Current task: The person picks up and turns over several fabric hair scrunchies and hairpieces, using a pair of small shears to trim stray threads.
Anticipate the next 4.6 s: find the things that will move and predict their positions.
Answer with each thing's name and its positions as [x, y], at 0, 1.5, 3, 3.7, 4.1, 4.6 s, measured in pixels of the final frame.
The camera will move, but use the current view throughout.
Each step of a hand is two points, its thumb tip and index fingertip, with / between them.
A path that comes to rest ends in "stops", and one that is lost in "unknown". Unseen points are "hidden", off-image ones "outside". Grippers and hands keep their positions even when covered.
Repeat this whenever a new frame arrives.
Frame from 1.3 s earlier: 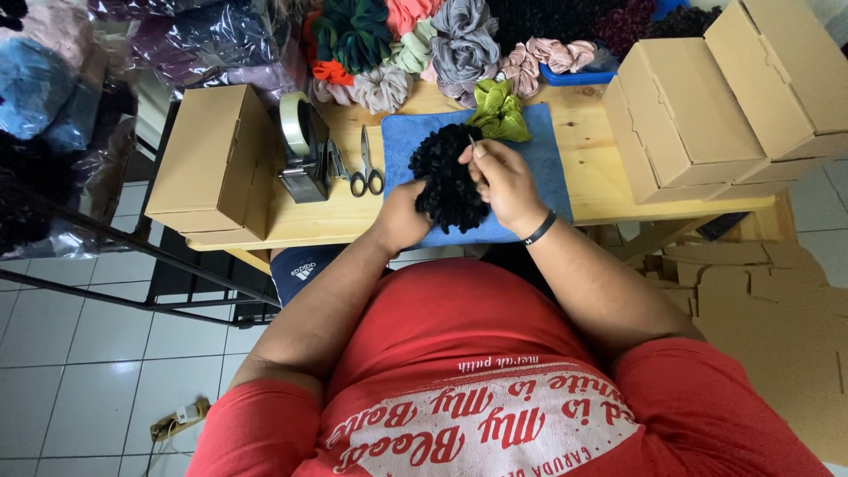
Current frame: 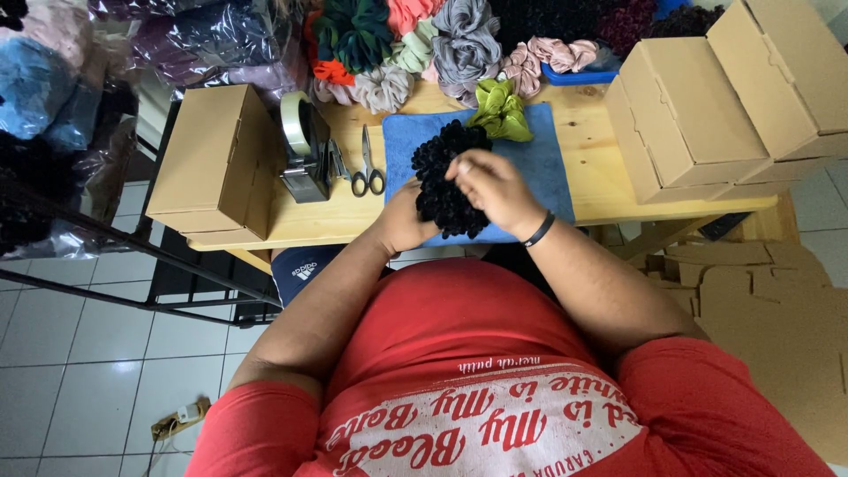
black fuzzy scrunchie: [450, 180] [450, 222] [437, 185] stops
small thread shears: hidden hidden [464, 188] [473, 168] [462, 174] [462, 167]
left hand: [451, 210]/[454, 188] [440, 245]/[449, 242] [455, 231]/[451, 186] [433, 193]/[438, 193] [458, 225]/[466, 208] [445, 190]/[448, 191]
right hand: [464, 166]/[454, 172] [474, 209]/[462, 214] [462, 191]/[453, 197] [474, 169]/[460, 174] [462, 172]/[450, 175] [466, 167]/[452, 176]

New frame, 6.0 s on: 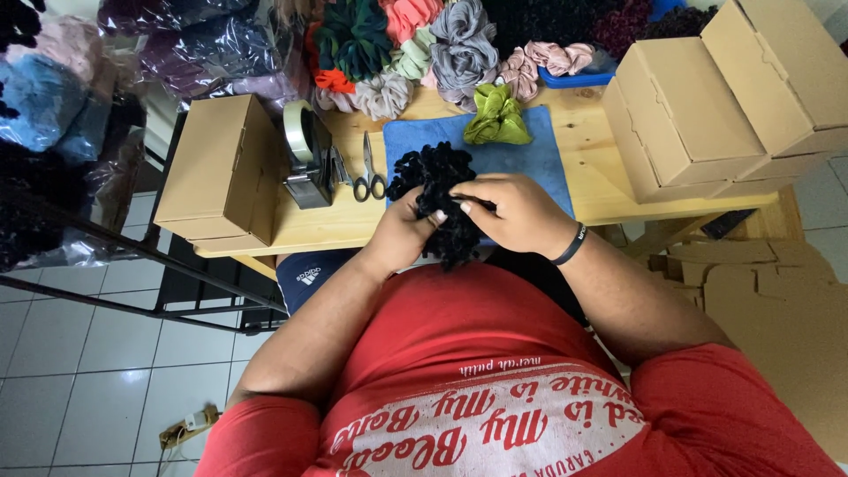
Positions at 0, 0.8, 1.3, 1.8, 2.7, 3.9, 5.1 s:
black fuzzy scrunchie: [439, 196] [443, 190] [446, 199] [449, 197] [455, 202] [455, 206] [457, 216]
small thread shears: [473, 201] [467, 212] [480, 200] [470, 213] [478, 217] [475, 217] [479, 224]
left hand: [447, 211]/[449, 197] [468, 239]/[456, 191] [463, 232]/[452, 203] [464, 229]/[456, 208] [460, 245]/[469, 173] [463, 246]/[458, 169] [455, 243]/[460, 191]
right hand: [463, 199]/[448, 185] [449, 216]/[433, 201] [475, 196]/[461, 194] [457, 213]/[446, 203] [466, 217]/[449, 203] [464, 217]/[452, 205] [478, 232]/[461, 216]

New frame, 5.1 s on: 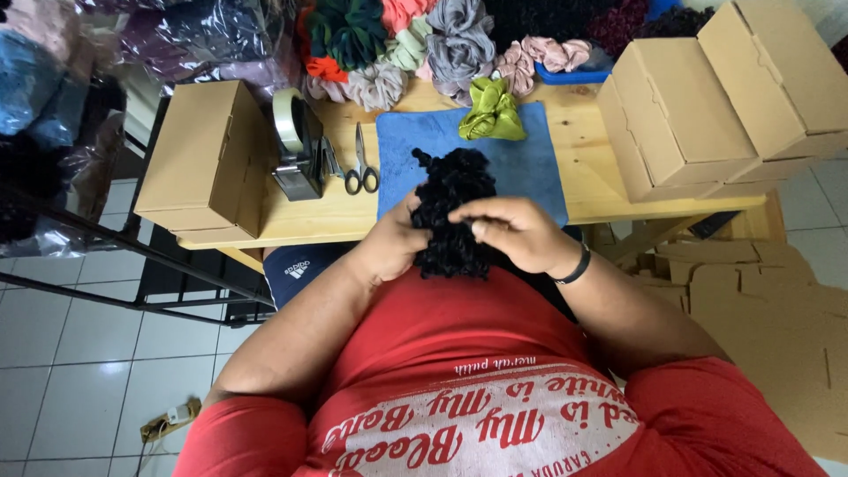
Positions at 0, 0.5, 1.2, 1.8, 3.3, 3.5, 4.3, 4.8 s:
left hand: [449, 239]/[456, 187] [461, 226]/[458, 206] [443, 208]/[445, 194] [475, 225]/[468, 211] [473, 260]/[460, 218] [462, 236]/[452, 214] [463, 263]/[460, 237] [458, 233]/[456, 235]
right hand: [473, 228]/[456, 211] [471, 223]/[454, 209] [469, 224]/[451, 207] [471, 231]/[451, 221] [473, 230]/[458, 221] [487, 218]/[466, 211] [471, 218]/[457, 201] [475, 232]/[459, 221]

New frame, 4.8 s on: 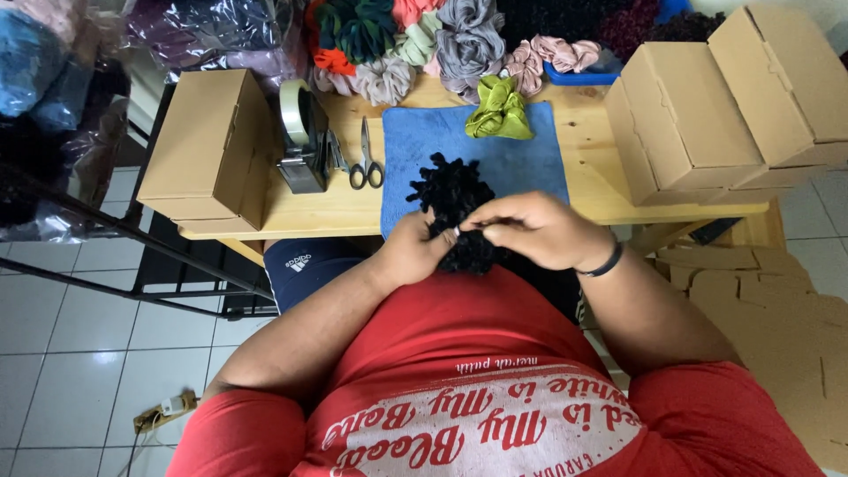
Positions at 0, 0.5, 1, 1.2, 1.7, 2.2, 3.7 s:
black fuzzy scrunchie: [454, 212] [457, 221] [459, 227] [463, 229] [454, 222] [450, 213] [458, 215]
small thread shears: [482, 224] [487, 221] [491, 199] [497, 193] [486, 225] [480, 231] [494, 218]
left hand: [463, 230]/[461, 232] [474, 261]/[465, 244] [460, 265]/[468, 244] [455, 266]/[463, 245] [452, 256]/[465, 236] [451, 226]/[461, 228] [469, 269]/[456, 240]
right hand: [482, 229]/[466, 217] [479, 225]/[466, 219] [475, 218]/[467, 188] [479, 206]/[468, 186] [480, 224]/[464, 212] [471, 235]/[455, 220] [483, 213]/[467, 204]

